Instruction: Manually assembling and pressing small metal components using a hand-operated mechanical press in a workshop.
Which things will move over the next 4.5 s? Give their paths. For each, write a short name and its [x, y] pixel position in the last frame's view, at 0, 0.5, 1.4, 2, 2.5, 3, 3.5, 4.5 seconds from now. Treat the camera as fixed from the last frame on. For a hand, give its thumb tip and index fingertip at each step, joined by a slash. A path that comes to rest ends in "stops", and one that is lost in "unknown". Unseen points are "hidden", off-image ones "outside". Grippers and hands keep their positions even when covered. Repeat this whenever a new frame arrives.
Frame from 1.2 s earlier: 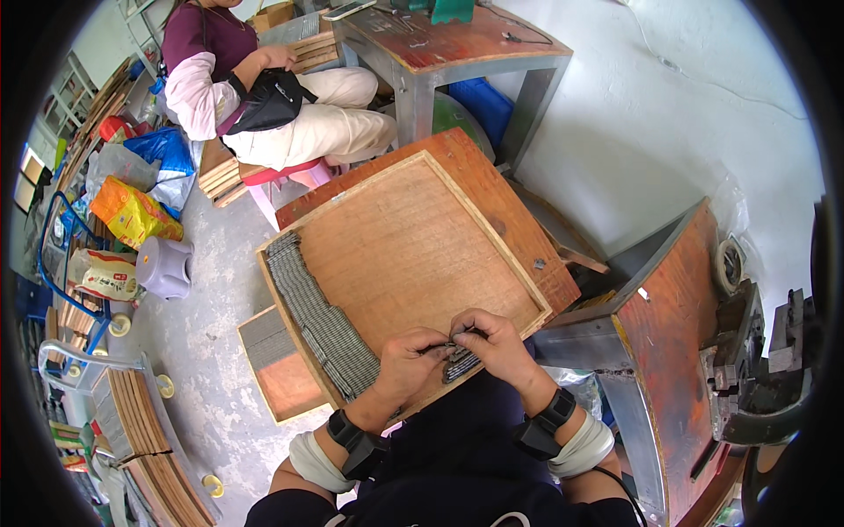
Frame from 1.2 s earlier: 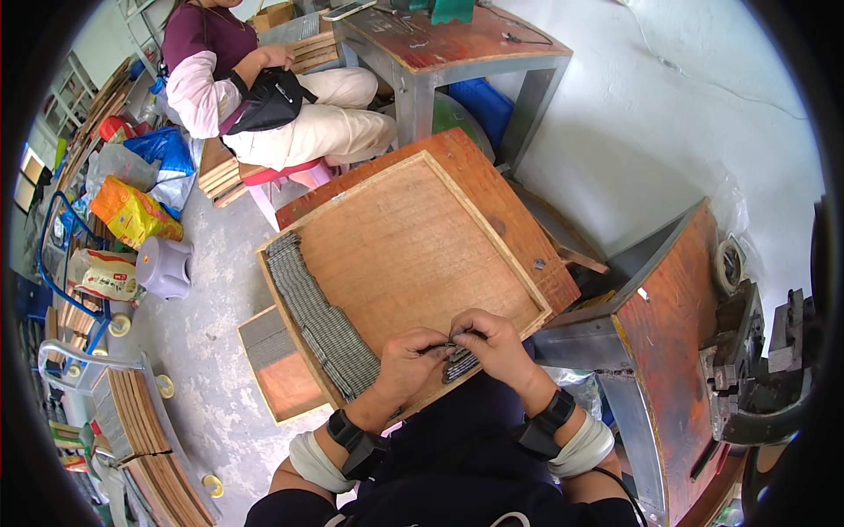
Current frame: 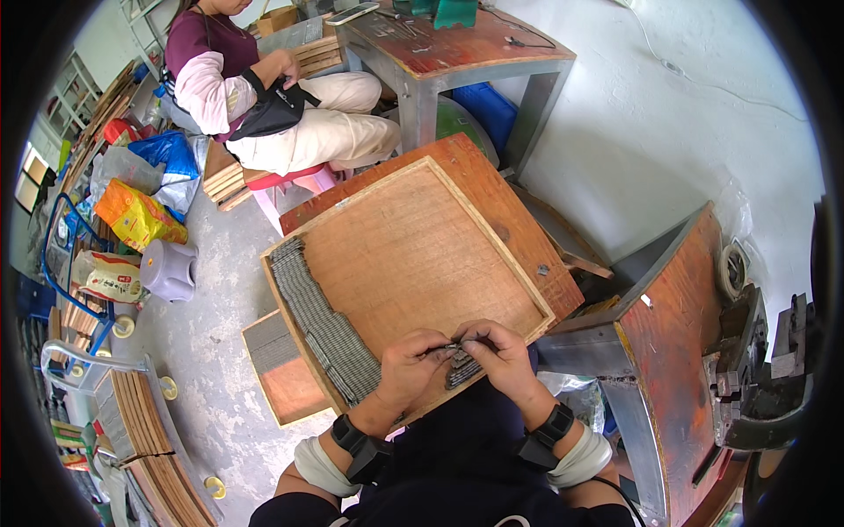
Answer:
handful of small dark metal strips: [446, 347] [443, 347] [436, 348] [433, 346] [486, 357] [450, 335] [454, 325] hidden
left hand: [450, 352]/[450, 344] [452, 353]/[450, 344] [443, 354]/[441, 343] [448, 352]/[448, 346] [489, 363]/[490, 355] [455, 339]/[457, 330] [443, 327]/[441, 320] [409, 258]/[408, 253]
right hand: [467, 346]/[463, 342] [460, 341]/[457, 336] [450, 343]/[450, 336] [660, 398]/[667, 384] [502, 372]/[501, 356] [474, 344]/[475, 330] [460, 331]/[459, 318] [535, 475]/[542, 471]

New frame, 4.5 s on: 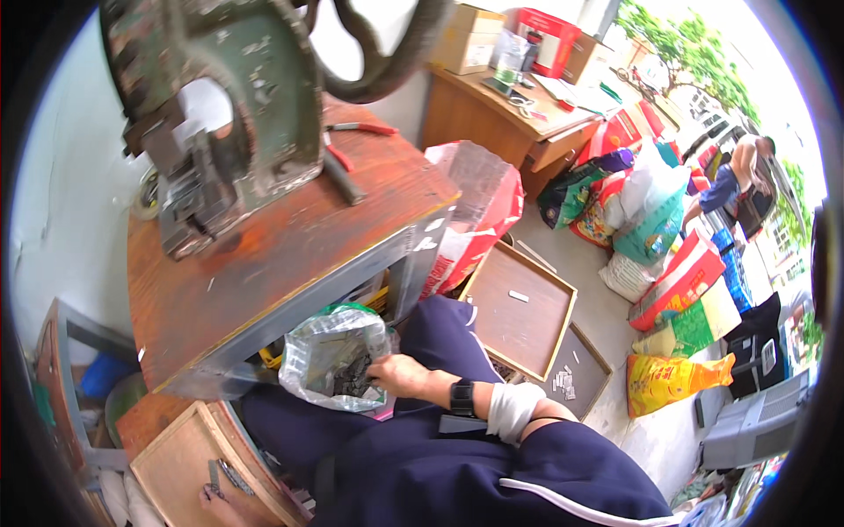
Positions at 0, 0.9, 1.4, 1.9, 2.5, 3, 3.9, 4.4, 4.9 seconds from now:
left hand: [208, 486]/[206, 484] [196, 483]/[198, 482] [207, 491]/[208, 485] [195, 472]/[195, 470] [187, 430]/[185, 432] [196, 436]/[195, 442] [199, 465]/[201, 469] [195, 478]/[190, 473] [228, 513]/[224, 514]
right hand: [374, 386]/[370, 377] [377, 383]/[375, 378] [372, 385]/[368, 379] [499, 352]/[497, 348] [521, 360]/[522, 355] [517, 360]/[519, 359] [513, 357]/[515, 356] [497, 350]/[499, 352] [451, 309]/[448, 306]

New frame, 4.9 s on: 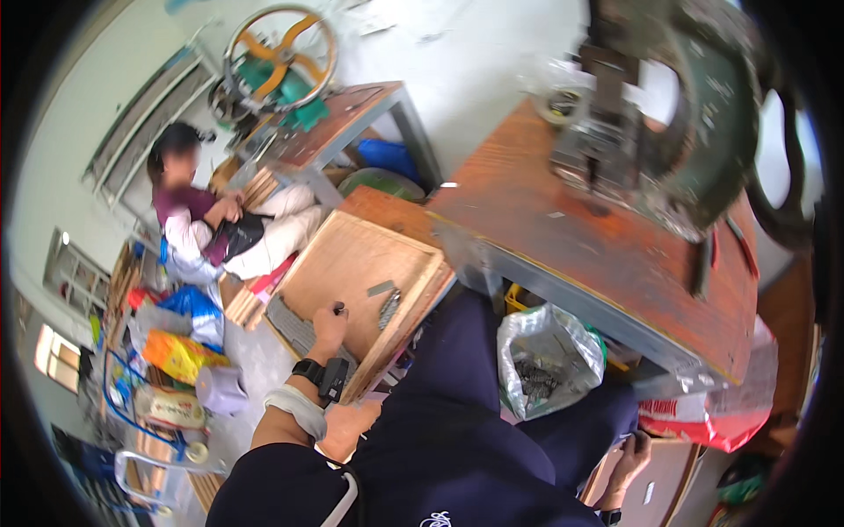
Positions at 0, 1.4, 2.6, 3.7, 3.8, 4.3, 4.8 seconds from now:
handful of small dark metal strips: [339, 308] [389, 300] [379, 299] stops
left hand: [346, 308]/[343, 305] [389, 306]/[386, 304] [384, 302]/[384, 298] [373, 304]/[378, 302] [374, 303]/[376, 301] [380, 306]/[383, 304] [384, 306]/[386, 304]
right hand: [627, 439]/[629, 434] [397, 294]/[393, 293] [387, 294]/[383, 288] [379, 301]/[376, 295] stops

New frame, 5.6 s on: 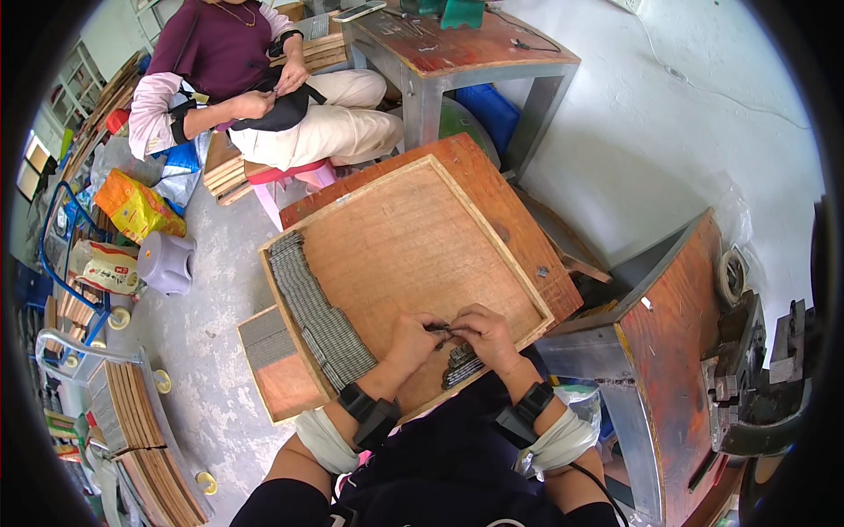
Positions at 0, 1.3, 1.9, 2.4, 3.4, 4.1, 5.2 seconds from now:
left hand: [449, 333]/[448, 329] [447, 333]/[446, 328] [449, 332]/[447, 329] [447, 331]/[445, 327] [449, 331]/[448, 327] [448, 332]/[447, 327] [461, 379]/[463, 357]
right hand: [455, 332]/[455, 326] [449, 324]/[451, 319] [448, 326]/[449, 319] [452, 326]/[450, 319] [450, 322]/[451, 318] [455, 330]/[448, 315] [487, 351]/[484, 337]

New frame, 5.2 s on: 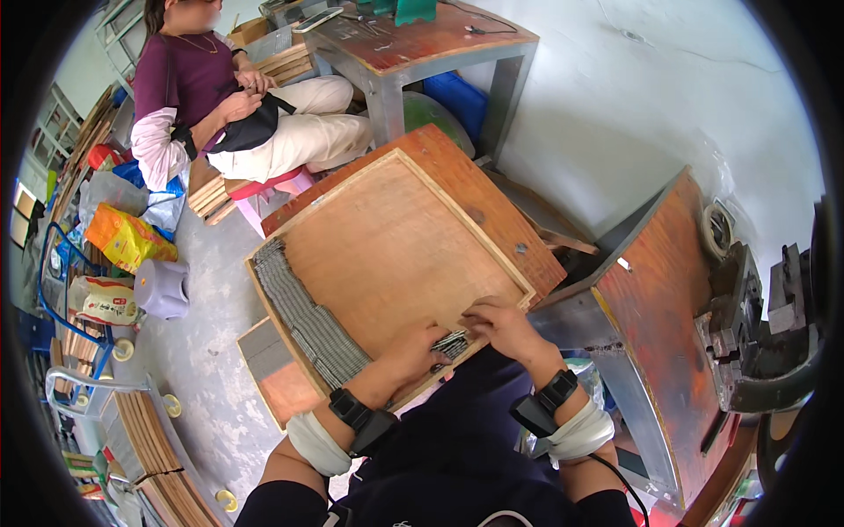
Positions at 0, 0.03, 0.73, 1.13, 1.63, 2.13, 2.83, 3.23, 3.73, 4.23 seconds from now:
left hand: [450, 362]/[450, 340] [448, 362]/[450, 338] [442, 353]/[442, 325] [444, 356]/[431, 313] [445, 354]/[436, 316] [437, 365]/[441, 340] [445, 365]/[444, 339] [445, 364]/[438, 334] [453, 359]/[446, 334] [442, 359]/[437, 328]
right hand: [472, 332]/[467, 319] [478, 333]/[474, 320] [522, 371]/[523, 360] [459, 338]/[454, 330] [475, 303]/[470, 298] [457, 311]/[447, 300] [440, 305]/[440, 295] [436, 330]/[431, 324] [470, 358]/[456, 336] [464, 346]/[461, 306]

